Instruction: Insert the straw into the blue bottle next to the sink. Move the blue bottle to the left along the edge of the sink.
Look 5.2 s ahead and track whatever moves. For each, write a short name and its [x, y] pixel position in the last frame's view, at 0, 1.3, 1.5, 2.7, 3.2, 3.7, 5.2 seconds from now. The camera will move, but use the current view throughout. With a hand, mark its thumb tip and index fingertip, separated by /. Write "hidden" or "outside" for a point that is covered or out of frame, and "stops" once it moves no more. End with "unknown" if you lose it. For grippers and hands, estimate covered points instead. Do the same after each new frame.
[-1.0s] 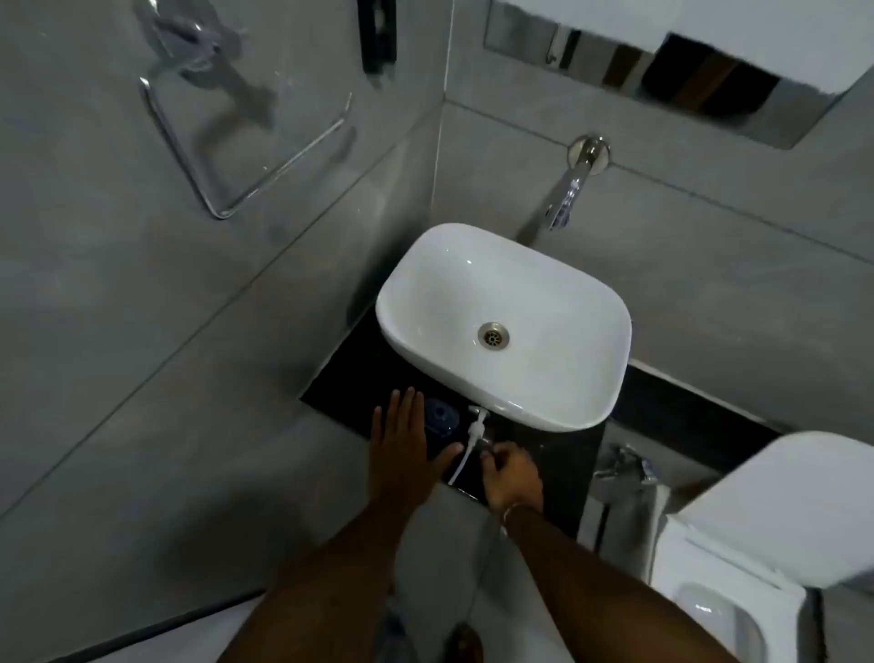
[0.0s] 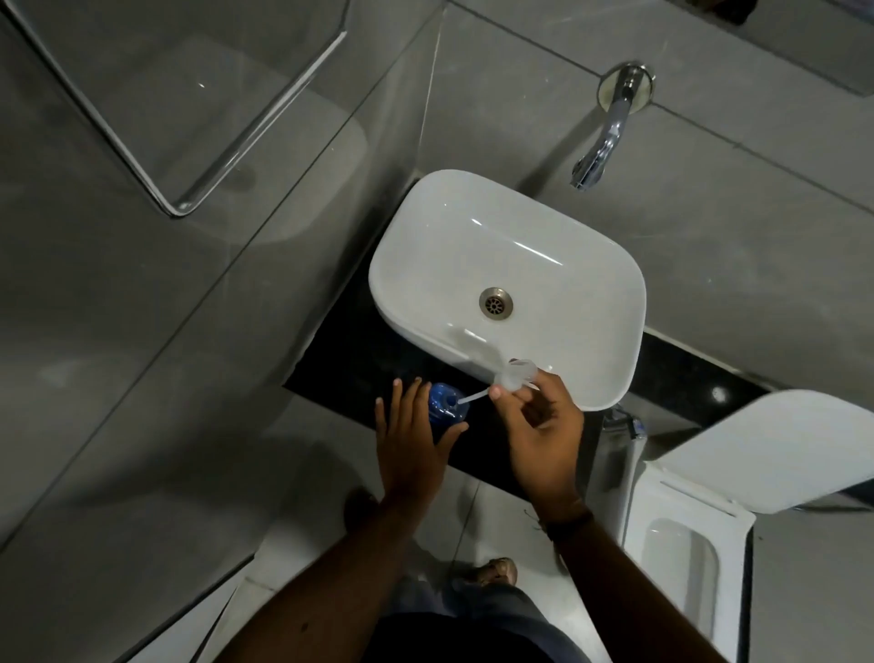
white pump cap with straw: [505, 383] [456, 401] [457, 401] [456, 396] [454, 396] [453, 400] [444, 393]
left hand: [464, 423]/[425, 387] [446, 412]/[424, 391] [441, 414]/[424, 392] [451, 413]/[426, 391] stops
right hand: [496, 391]/[505, 375] [444, 422]/[468, 413] [433, 426]/[454, 395] [443, 417]/[450, 386] [458, 420]/[468, 360] [446, 410]/[459, 360] [464, 403]/[451, 398]

